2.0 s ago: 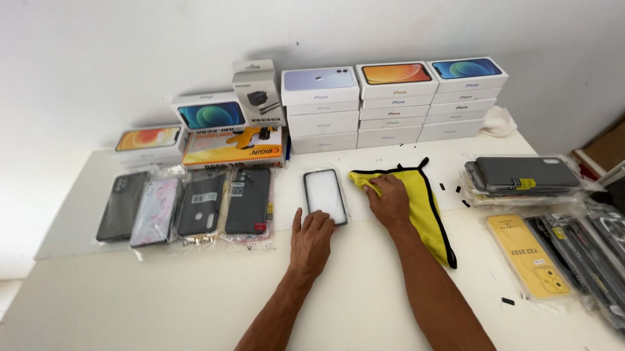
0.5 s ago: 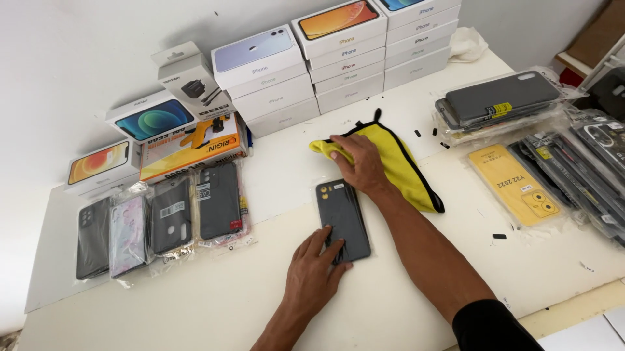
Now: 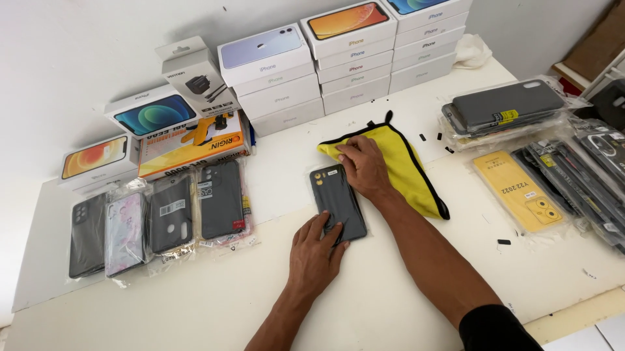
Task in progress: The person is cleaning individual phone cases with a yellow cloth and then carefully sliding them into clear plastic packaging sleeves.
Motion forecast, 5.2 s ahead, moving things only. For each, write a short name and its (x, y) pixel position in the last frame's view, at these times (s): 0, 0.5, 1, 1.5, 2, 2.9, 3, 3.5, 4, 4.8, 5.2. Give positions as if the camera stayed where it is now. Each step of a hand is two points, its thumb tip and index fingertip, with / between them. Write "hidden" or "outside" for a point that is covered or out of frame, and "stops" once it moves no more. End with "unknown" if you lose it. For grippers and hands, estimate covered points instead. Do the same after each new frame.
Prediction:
black phone case in clear sleeve: (338, 204) (344, 213) (327, 196) (338, 203) (338, 198) (266, 174) (252, 180) (167, 211) (166, 219) (159, 217) (149, 216)
yellow cloth with black trim: (398, 168) (388, 170) (385, 194) (406, 193) (424, 184) stops
left hand: (345, 242)/(339, 224) (346, 242)/(336, 230) (347, 244)/(309, 201) (348, 243)/(332, 220) (348, 242)/(330, 216) (271, 222)/(250, 197) (258, 227)/(237, 201) (177, 257)/(150, 231) (174, 258)/(153, 244) (182, 248)/(170, 238) (175, 248)/(164, 239)
right hand: (342, 155)/(337, 145) (331, 181)/(320, 175) (345, 225)/(333, 224) (386, 229)/(381, 229) (349, 208)/(362, 196) (284, 187)/(292, 173) (268, 192)/(281, 168) (173, 260)/(179, 213) (207, 207)/(219, 181) (200, 223)/(222, 194) (194, 220)/(212, 194)

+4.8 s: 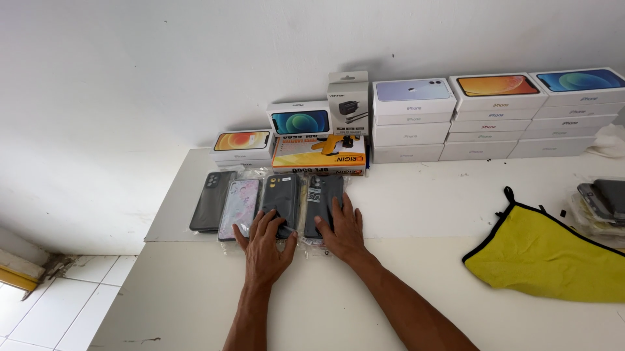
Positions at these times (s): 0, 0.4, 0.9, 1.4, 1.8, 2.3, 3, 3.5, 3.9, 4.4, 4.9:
clear phone case with yellow Y22 insert: outside outside outside outside outside outside outside (448, 248) (426, 257) (401, 228) (400, 217)
clear plastic sleeve: outside outside outside outside outside outside outside (447, 243) (426, 254) (399, 223) (399, 213)
small white label sticker: hidden hidden hidden hidden hidden hidden hidden (443, 234) (424, 242) (391, 218) (389, 210)
left hand: (293, 232)/(285, 221) (286, 231)/(278, 220) (290, 234)/(277, 220) (440, 282)/(441, 258) outside (623, 310)/(597, 277) (593, 270)/(572, 227) (439, 240)/(441, 242) (427, 249)/(424, 236) (395, 220)/(390, 216) (395, 220)/(389, 218)
right hand: (315, 216)/(333, 199) (312, 212)/(325, 196) (325, 222)/(338, 201) (443, 313)/(435, 280) (617, 329)/(613, 314) outside outside (463, 210)/(467, 201) (446, 215)/(444, 212) (428, 245)/(424, 229) (433, 237)/(427, 226)

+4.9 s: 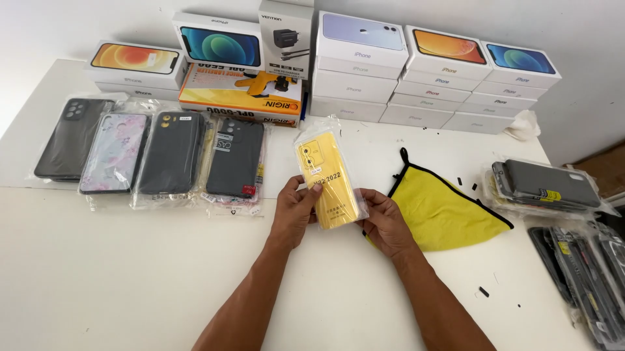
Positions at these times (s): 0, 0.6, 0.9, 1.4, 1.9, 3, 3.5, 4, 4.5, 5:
clear phone case with yellow Y22 insert: (327, 179) (322, 178) (318, 177) (308, 172) (312, 172) (312, 184) (303, 190) (309, 185) (326, 179) (350, 171)
clear plastic sleeve: (327, 175) (323, 174) (318, 174) (308, 172) (312, 172) (313, 188) (305, 193) (310, 188) (318, 175) (341, 167)
small white label sticker: (316, 171) (311, 168) (306, 167) (294, 165) (297, 164) hidden hidden hidden hidden hidden
left hand: (320, 183)/(316, 179) (316, 178)/(310, 177) (308, 175)/(304, 176) (298, 173)/(292, 177) (307, 172)/(296, 175) (288, 168)/(310, 168) (282, 165)/(304, 170) (287, 167)/(317, 166) (275, 164)/(289, 162) (275, 167)/(292, 163)
right hand: (357, 204)/(353, 191) (347, 214)/(347, 209) (345, 235)/(346, 231) (350, 210)/(355, 205) (362, 206)/(358, 192) (331, 226)/(327, 215) (334, 231)/(349, 236) (330, 224)/(325, 207) (360, 204)/(352, 188) (387, 185)/(374, 177)

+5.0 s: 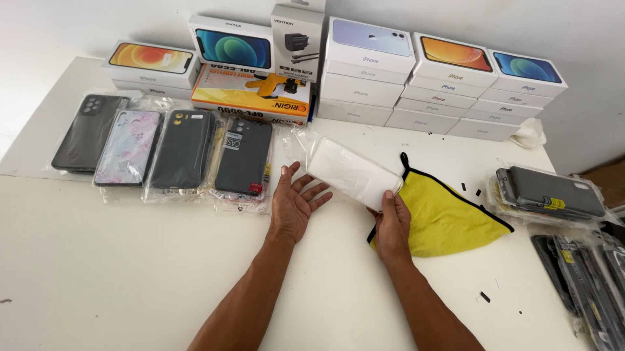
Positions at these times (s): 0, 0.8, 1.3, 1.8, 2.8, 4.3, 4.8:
clear phone case with yellow Y22 insert: (353, 174) (313, 213) (316, 217) (316, 221) (383, 309) (351, 268) (350, 267)
clear plastic sleeve: (345, 170) (297, 200) (302, 196) (302, 195) (300, 220) (261, 257) (261, 257)
small white label sticker: hidden (300, 199) (303, 204) (305, 206) (364, 287) (344, 249) (344, 249)
left hand: (281, 167)/(297, 164) (269, 164)/(302, 158) (278, 167)/(307, 160) (281, 167)/(309, 161) (296, 196)/(288, 168) (338, 282)/(335, 268) (338, 290)/(333, 277)
right hand: (390, 188)/(377, 180) (323, 244)/(317, 235) (325, 244)/(312, 232) (325, 251)/(310, 238) (402, 350)/(388, 316) (361, 268)/(354, 257) (353, 260)/(347, 249)

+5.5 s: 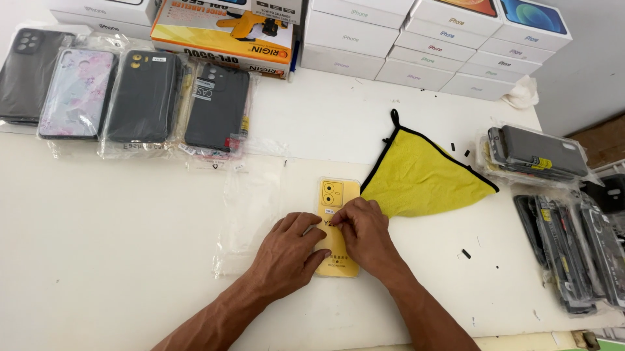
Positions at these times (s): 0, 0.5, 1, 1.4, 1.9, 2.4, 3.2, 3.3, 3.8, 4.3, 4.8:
clear plastic sleeve: (249, 214) (249, 214) (249, 214) (249, 214) (249, 214) (249, 214) (249, 214) (249, 214) (249, 214) (265, 198) (448, 113)
left hand: (327, 250)/(320, 239) (326, 250)/(321, 238) (327, 250)/(323, 237) (313, 235)/(318, 231) (315, 222)/(314, 209) (309, 202)/(314, 201) (310, 201)/(315, 202) (311, 201)/(316, 202) (305, 191)/(311, 182) (270, 179)/(247, 128) (364, 176)/(356, 99)
right hand: (346, 222)/(334, 225) (333, 213)/(334, 216) (341, 210)/(340, 216) (344, 209)/(340, 216) (338, 220)/(341, 220) (256, 350)/(258, 347) outside outside outside (337, 175)/(342, 154) (411, 116)/(425, 86)

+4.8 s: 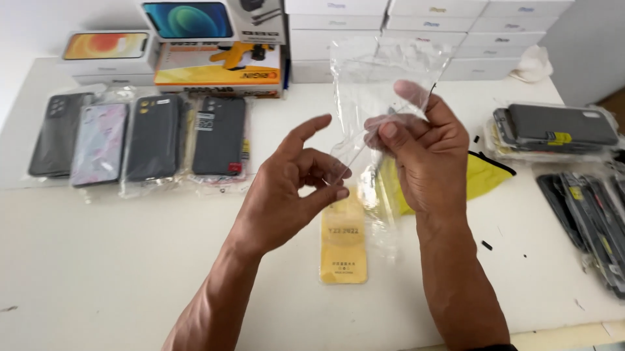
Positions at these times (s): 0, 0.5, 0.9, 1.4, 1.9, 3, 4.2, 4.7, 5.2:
yellow cloth with black trim: (478, 175) (478, 175) (478, 175) (478, 175) (478, 175) (478, 175) (407, 192) (390, 178) (387, 191)
clear phone case with yellow Y22 insert: (343, 237) (343, 237) (343, 237) (343, 237) (343, 237) (352, 192) (353, 208) (348, 204) (340, 202)
clear plastic sleeve: (381, 132) (366, 145) (257, 140) (205, 143) (251, 192) (256, 203) stops
left hand: (345, 190)/(326, 117) (336, 180)/(326, 133) (229, 125)/(242, 126) (183, 118)/(198, 118) (251, 168)/(247, 154) (345, 209)/(329, 164) (354, 251)/(338, 208) (351, 248)/(336, 212) (350, 247)/(318, 186)
right hand: (383, 124)/(396, 91) (368, 151)/(381, 116) (310, 202)/(307, 174) (529, 102)/(525, 90) (348, 221)/(346, 184) (399, 187)/(403, 155) (351, 197)/(348, 189) (343, 175)/(337, 160) (347, 204)/(333, 192)

